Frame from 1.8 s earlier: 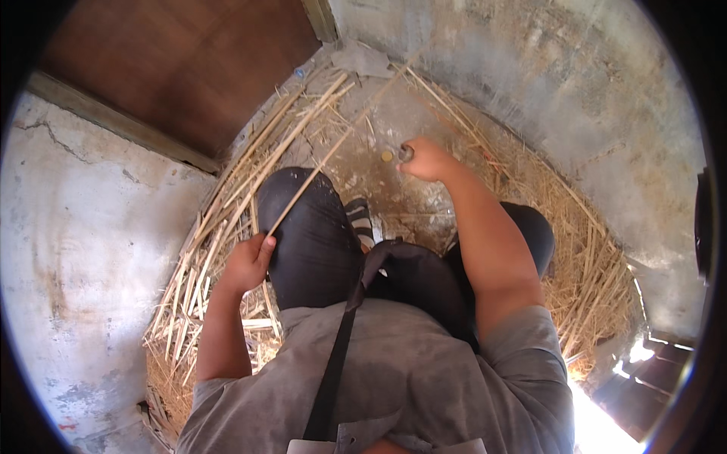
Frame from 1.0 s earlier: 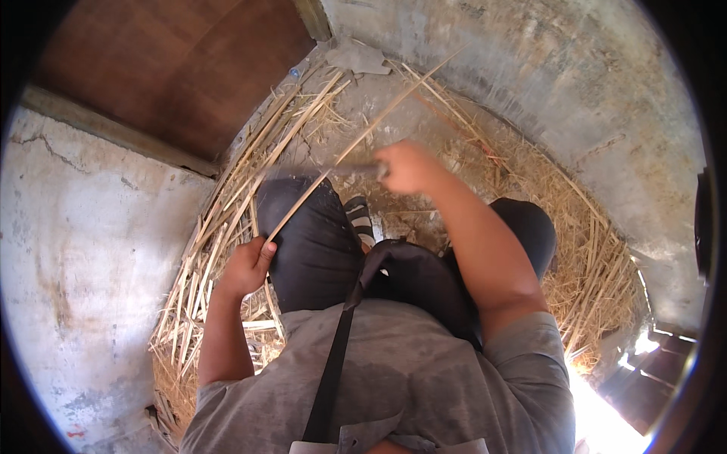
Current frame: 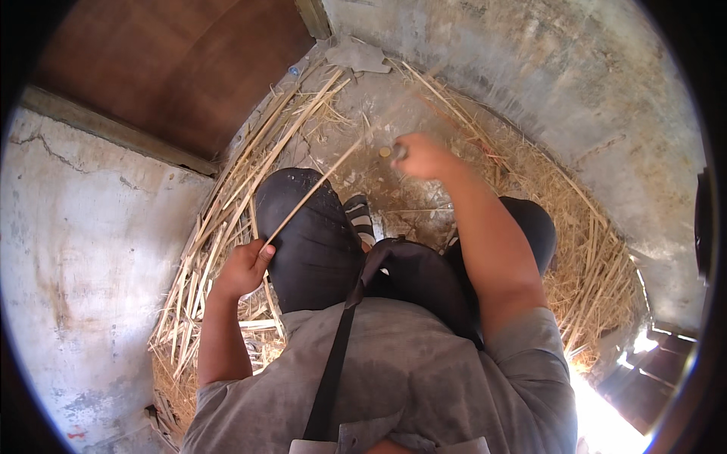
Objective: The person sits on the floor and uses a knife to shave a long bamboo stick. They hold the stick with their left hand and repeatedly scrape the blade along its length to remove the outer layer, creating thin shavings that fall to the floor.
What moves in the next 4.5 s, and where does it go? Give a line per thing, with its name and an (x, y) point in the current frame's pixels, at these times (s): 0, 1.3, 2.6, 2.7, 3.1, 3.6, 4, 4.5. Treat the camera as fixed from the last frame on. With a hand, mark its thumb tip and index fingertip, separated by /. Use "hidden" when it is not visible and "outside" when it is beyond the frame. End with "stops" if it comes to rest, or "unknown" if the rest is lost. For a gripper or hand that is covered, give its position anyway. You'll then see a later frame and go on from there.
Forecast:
long bamboo strip: (338, 163) (346, 158) (359, 157) (361, 156) (341, 158) (343, 166) (339, 164) (337, 161)
machete with wooden handle: (398, 151) (388, 167) (392, 91) (401, 85) (443, 99) (399, 142) (385, 162) (407, 140)
left hand: (273, 247)/(261, 261) (272, 249)/(267, 265) (270, 256)/(260, 257) (261, 260)/(254, 255) (254, 278)/(250, 278) (270, 268)/(262, 275) stops
right hand: (400, 164)/(398, 153) (394, 184)/(395, 164) (381, 140)/(382, 138) (388, 133)/(388, 130) (420, 108)/(439, 104) (391, 162)/(395, 149) (389, 182)/(388, 169) (405, 159)/(402, 146)

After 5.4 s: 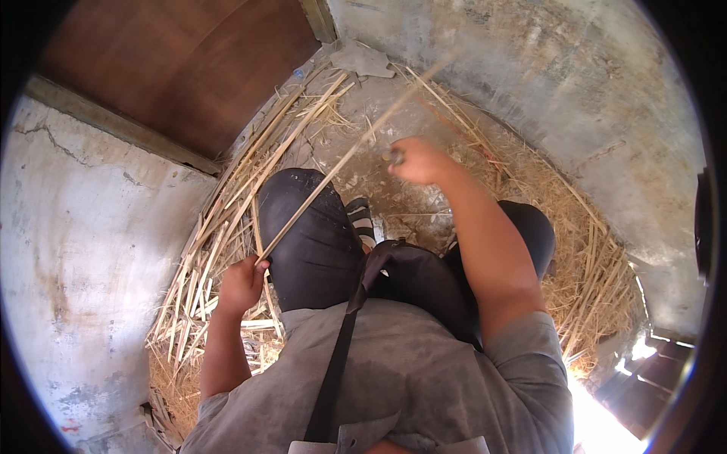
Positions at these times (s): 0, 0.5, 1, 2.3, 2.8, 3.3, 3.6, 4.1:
long bamboo strip: (341, 165) (337, 144) (344, 160) (355, 164) (351, 169) (348, 165) stops
machete with wooden handle: (394, 157) (377, 111) (359, 140) (394, 172) (403, 130) (405, 157) (348, 168) (391, 166)
left hand: (266, 262)/(258, 269) (267, 260)/(257, 260) (266, 261)/(260, 269) (255, 268)/(247, 283) (256, 267)/(247, 277) stops
right hand: (395, 171)/(394, 151) (396, 147)/(407, 131) (397, 164)/(400, 151) (392, 187)/(392, 165) (416, 162)/(413, 147) (403, 170)/(403, 155) (403, 174)/(403, 154) (398, 175)/(399, 157)

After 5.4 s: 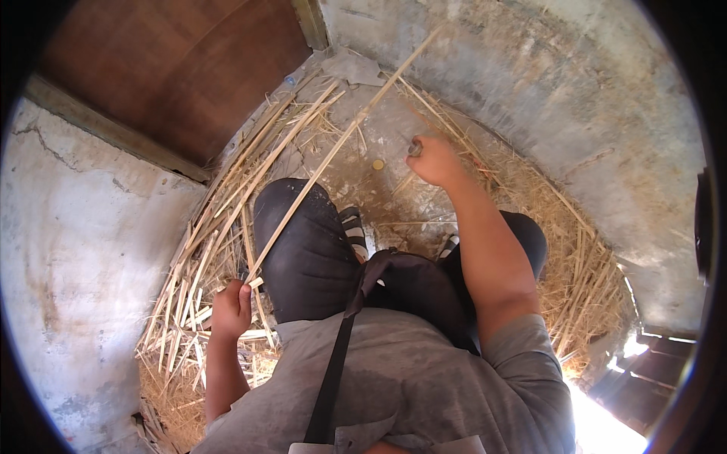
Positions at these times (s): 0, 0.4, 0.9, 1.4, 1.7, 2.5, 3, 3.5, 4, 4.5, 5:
long bamboo strip: (327, 159) (347, 177) (346, 179) (336, 183) (338, 185) (339, 182) (344, 181) (343, 185) (343, 176) (347, 178) (354, 170)
machete with wooden handle: (412, 148) (406, 165) (390, 133) (380, 139) (386, 175) (377, 147) (409, 126) (404, 135) (410, 116) (437, 95) (427, 96)
left hand: (247, 284)/(245, 292) (253, 291)/(247, 303) (248, 287)/(241, 299) (246, 284)/(240, 297) (249, 285)/(243, 298) (247, 283)/(238, 296) (245, 281)/(237, 294) (248, 281)/(238, 295) (248, 283)/(242, 295) (251, 292)/(238, 294) (261, 280)/(254, 263)
right hand: (407, 160)/(409, 149) (395, 180)/(401, 167) (405, 175)/(410, 158) (393, 187)/(400, 176) (390, 195)/(397, 174) (400, 183)/(407, 168) (418, 166)/(419, 153) (410, 168)/(415, 155) (413, 157)/(423, 146) (410, 135)/(414, 133) (403, 139)/(402, 137)

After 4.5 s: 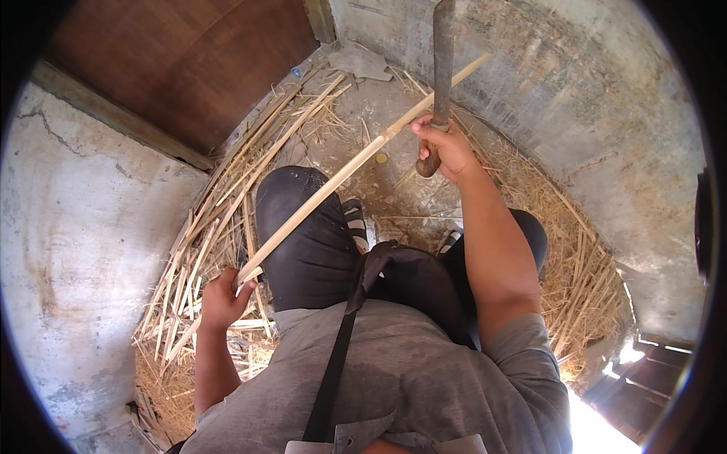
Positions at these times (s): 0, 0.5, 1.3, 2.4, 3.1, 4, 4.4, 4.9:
machete with wooden handle: (442, 89) (432, 89) (422, 145) (348, 163) (387, 131) (404, 120) (405, 160) (402, 166)
left hand: (250, 280)/(237, 282) (260, 268)/(253, 251) (267, 266)/(252, 277) (261, 265)/(247, 277) stops
right hand: (413, 127)/(418, 126) (407, 131)/(406, 129) (411, 159)/(420, 143) (390, 182)/(396, 159) (408, 169)/(415, 157) (418, 164)/(424, 147) (402, 179)/(407, 153) (401, 182)/(406, 157)

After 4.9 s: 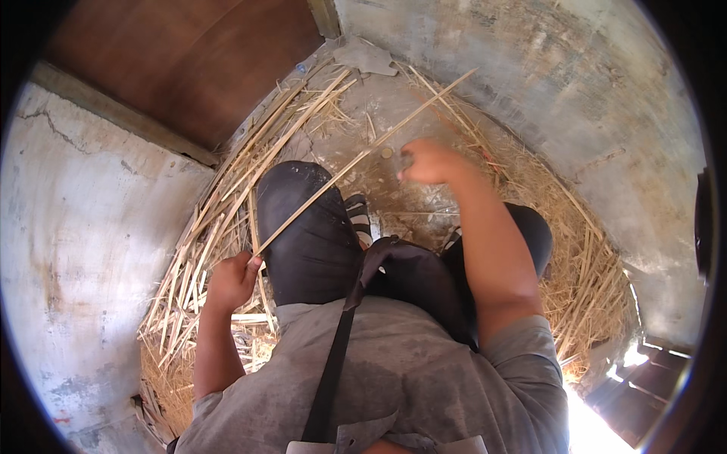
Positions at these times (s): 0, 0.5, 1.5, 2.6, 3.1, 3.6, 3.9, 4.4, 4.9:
machete with wooden handle: (404, 160) (355, 158) (336, 171) (345, 168) (379, 167) (405, 158) (398, 137) (396, 142) (377, 137)
right hand: (403, 176)/(408, 152) (399, 180)/(403, 159) (386, 190)/(388, 167) (390, 186)/(393, 163) (389, 186)/(394, 165) (400, 177)/(407, 154) (404, 169)/(413, 146) (413, 174)/(418, 152) (404, 174)/(414, 153)

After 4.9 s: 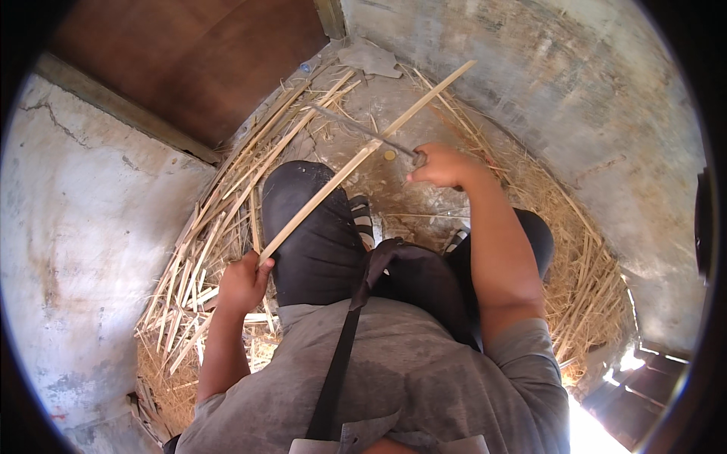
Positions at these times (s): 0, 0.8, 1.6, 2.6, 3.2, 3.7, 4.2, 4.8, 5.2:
long bamboo strip: (353, 163) (348, 155) (348, 160) (346, 151) (348, 148) (347, 149) (340, 147) (349, 152) (349, 154)
machete with wooden handle: (384, 140) (421, 107) (377, 136) (420, 109) (416, 111) (431, 101) (370, 126) (383, 125) (396, 133)
right hand: (410, 177)/(419, 156) (422, 152)/(437, 140) (395, 170)/(408, 158) (417, 156)/(425, 149) (414, 158)/(421, 149) (422, 148)/(430, 141) (405, 168)/(408, 147) (413, 160)/(422, 150) (415, 159)/(416, 148)

